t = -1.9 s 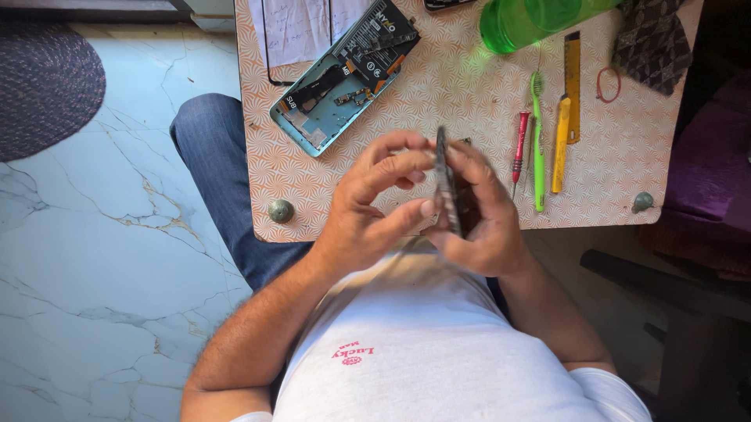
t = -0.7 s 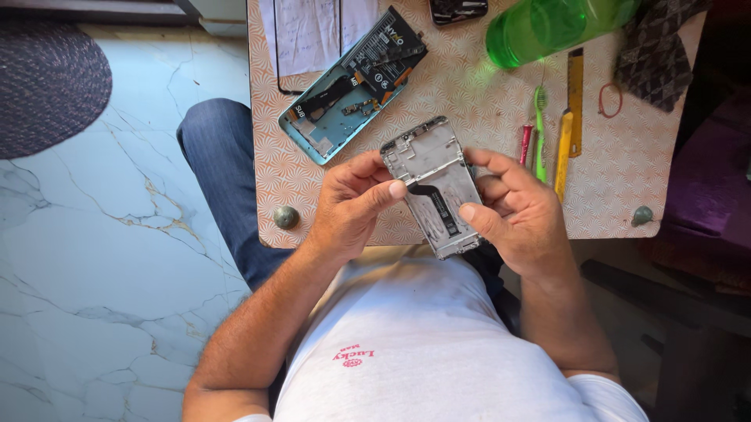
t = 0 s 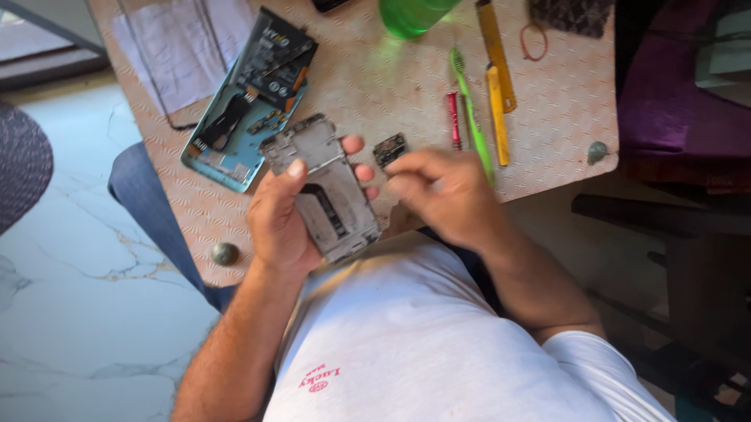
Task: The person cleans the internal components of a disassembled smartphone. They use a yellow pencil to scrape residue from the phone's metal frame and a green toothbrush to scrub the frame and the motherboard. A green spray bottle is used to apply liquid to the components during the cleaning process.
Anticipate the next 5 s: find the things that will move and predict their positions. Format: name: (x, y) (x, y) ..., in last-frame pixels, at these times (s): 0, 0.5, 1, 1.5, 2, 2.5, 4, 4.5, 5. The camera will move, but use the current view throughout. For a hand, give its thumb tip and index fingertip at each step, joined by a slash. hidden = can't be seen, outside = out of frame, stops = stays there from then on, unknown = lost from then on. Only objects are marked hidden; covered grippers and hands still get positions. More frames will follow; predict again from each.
gray metal phone frame: (322, 189) (349, 192) (347, 206) (349, 208) (347, 208) (347, 208) (353, 214) stops
green toothbrush: (472, 117) (488, 121) (444, 178) (419, 174) (430, 162) (427, 161) (387, 178) (391, 191) (397, 203)
left hand: (294, 165)/(328, 132) (339, 183)/(382, 157) (350, 215)/(362, 127) (359, 218)/(365, 125) (359, 215)/(361, 127) (262, 154)/(368, 127) (268, 159)/(382, 136) stops
right hand: (393, 185)/(392, 171) (490, 144)/(499, 122) (453, 182)/(448, 150) (444, 174)/(426, 162) (453, 167)/(437, 153) (464, 158)/(443, 148) (429, 169)/(404, 162) (435, 179)/(405, 176) (442, 192)/(410, 189)

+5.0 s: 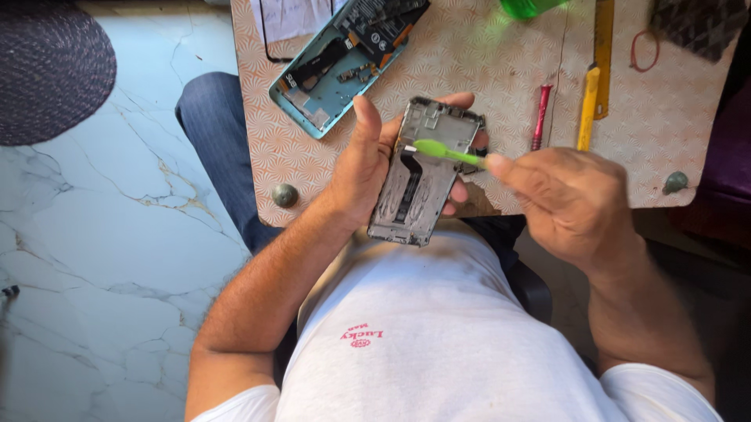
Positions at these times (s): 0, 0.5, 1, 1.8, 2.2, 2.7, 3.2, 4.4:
gray metal phone frame: (424, 171) (426, 173) (425, 169) (420, 163) (418, 159) (421, 151) (412, 146) (421, 151)
green toothbrush: (490, 164) (487, 153) (492, 165) (537, 140) (531, 141) (498, 163) (499, 166) (485, 192)
left hand: (352, 101)/(464, 100) (357, 102)/(468, 107) (353, 96)/(465, 94) (346, 91)/(459, 90) (343, 86)/(456, 91) (343, 80)/(455, 78) (346, 65)/(448, 76) (404, 100)/(459, 91)
right hand: (517, 169)/(488, 159) (496, 169)/(491, 144) (512, 168)/(485, 159) (566, 143)/(541, 135) (564, 143)/(539, 140) (527, 166)/(501, 164) (515, 175)/(497, 172) (523, 197)/(487, 183)

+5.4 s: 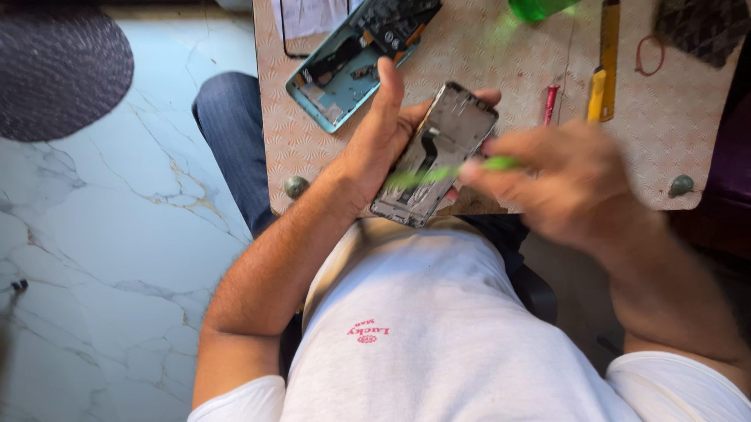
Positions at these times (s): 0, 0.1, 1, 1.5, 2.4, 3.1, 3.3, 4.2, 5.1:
gray metal phone frame: (435, 155) (434, 157) (431, 143) (459, 157) (390, 125) (417, 127) (421, 127) (436, 143) (429, 155)
green toothbrush: (465, 169) (469, 164) (485, 148) (575, 150) (536, 145) (521, 183) (511, 167) (467, 186) (498, 138)
left hand: (373, 61)/(488, 101) (377, 65)/(493, 101) (376, 50)/(482, 91) (470, 214)/(487, 118) (329, 101)/(419, 65) (378, 79)/(441, 78) (381, 78)/(444, 77) (426, 80)/(472, 87) (382, 70)/(471, 124)
right hand: (480, 179)/(466, 170) (480, 168)/(469, 158) (523, 144)/(485, 143) (589, 160)/(591, 143) (543, 163)/(546, 138) (542, 189)/(528, 182) (543, 168)/(517, 164) (484, 199)/(474, 187) (524, 145)/(504, 135)

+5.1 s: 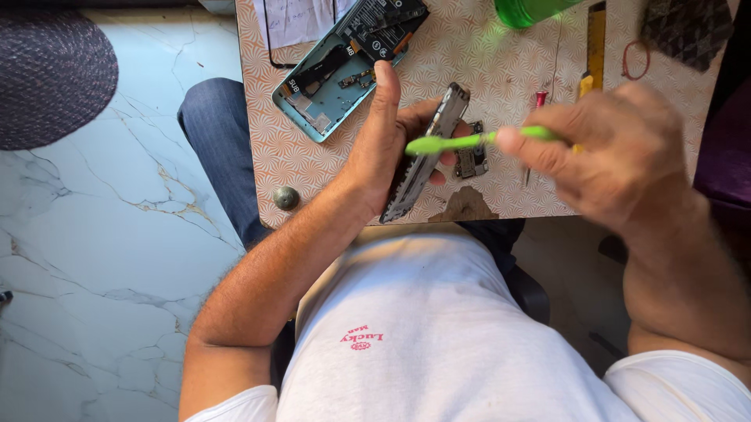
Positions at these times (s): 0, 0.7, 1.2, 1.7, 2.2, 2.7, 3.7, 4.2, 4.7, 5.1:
gray metal phone frame: (425, 155) (430, 164) (437, 161) (441, 161) (434, 167) stops
green toothbrush: (493, 137) (536, 102) (536, 116) (514, 144) (537, 121) (502, 110) (535, 104) (524, 117) (514, 115) (516, 109)
left hand: (376, 70)/(467, 122) (457, 174)/(474, 141) (446, 190)/(476, 111) (446, 198)/(482, 112) (445, 192)/(475, 120) (440, 172)/(470, 122) (432, 157)/(467, 120) (442, 173)/(471, 128) (450, 172)/(473, 115) (450, 170)/(469, 109)
right hand: (519, 144)/(499, 134) (572, 95)/(545, 97) (582, 122)/(557, 115) (548, 154)/(536, 146) (550, 135)/(543, 124) (532, 117)/(514, 114) (555, 112)/(545, 99) (553, 113)/(532, 111) (555, 122)/(532, 117) (561, 125)/(539, 118)

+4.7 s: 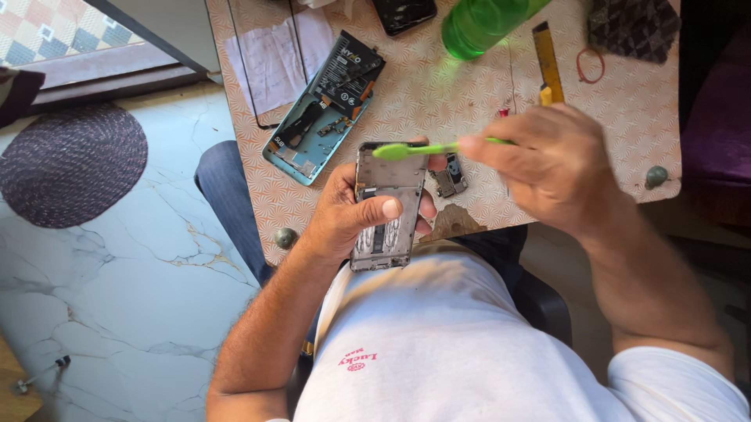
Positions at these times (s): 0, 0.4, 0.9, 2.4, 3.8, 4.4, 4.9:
gray metal phone frame: (388, 204) (385, 202) (383, 202) (384, 187) (386, 169) (395, 188) (394, 194)
green toothbrush: (455, 147) (458, 140) (482, 141) (475, 190) (412, 222) (416, 197) (429, 187)
left hand: (395, 207)/(420, 151) (394, 206)/(416, 146) (368, 189)/(418, 150) (367, 155)/(422, 143) (306, 116)/(411, 116) (333, 114)/(430, 150) (332, 118)/(438, 152)
right hand: (495, 146)/(468, 147) (503, 148)/(478, 146) (520, 132)/(487, 140) (516, 199)/(478, 190) (435, 220)/(413, 221) (439, 201)/(422, 196) (447, 186)/(427, 185)

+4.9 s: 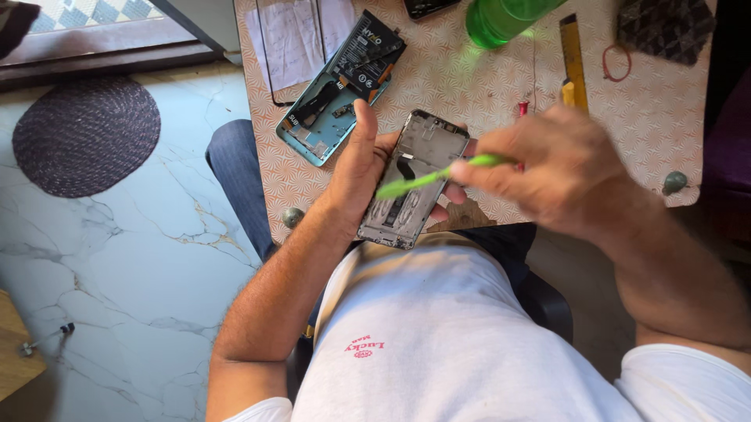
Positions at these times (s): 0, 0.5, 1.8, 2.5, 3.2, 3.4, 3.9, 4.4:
gray metal phone frame: (413, 179) (411, 180) (406, 167) (402, 152) (386, 151) (391, 165) stops
green toothbrush: (451, 172) (478, 119) (508, 120) (473, 188) (575, 149) (626, 131) (607, 131) (590, 129)
left hand: (355, 99)/(459, 140) (350, 106)/(460, 128) (351, 98)/(442, 104) (390, 114)/(432, 100) (378, 111)/(409, 99) (392, 132)/(406, 126) (397, 142)/(382, 100) (397, 143)/(371, 96)
right hand: (468, 171)/(449, 169) (516, 109)/(481, 116) (539, 116)/(516, 118) (508, 182)/(484, 188) (605, 156)/(596, 137) (631, 144)/(639, 133) (605, 151)/(612, 135) (588, 150)/(595, 133)

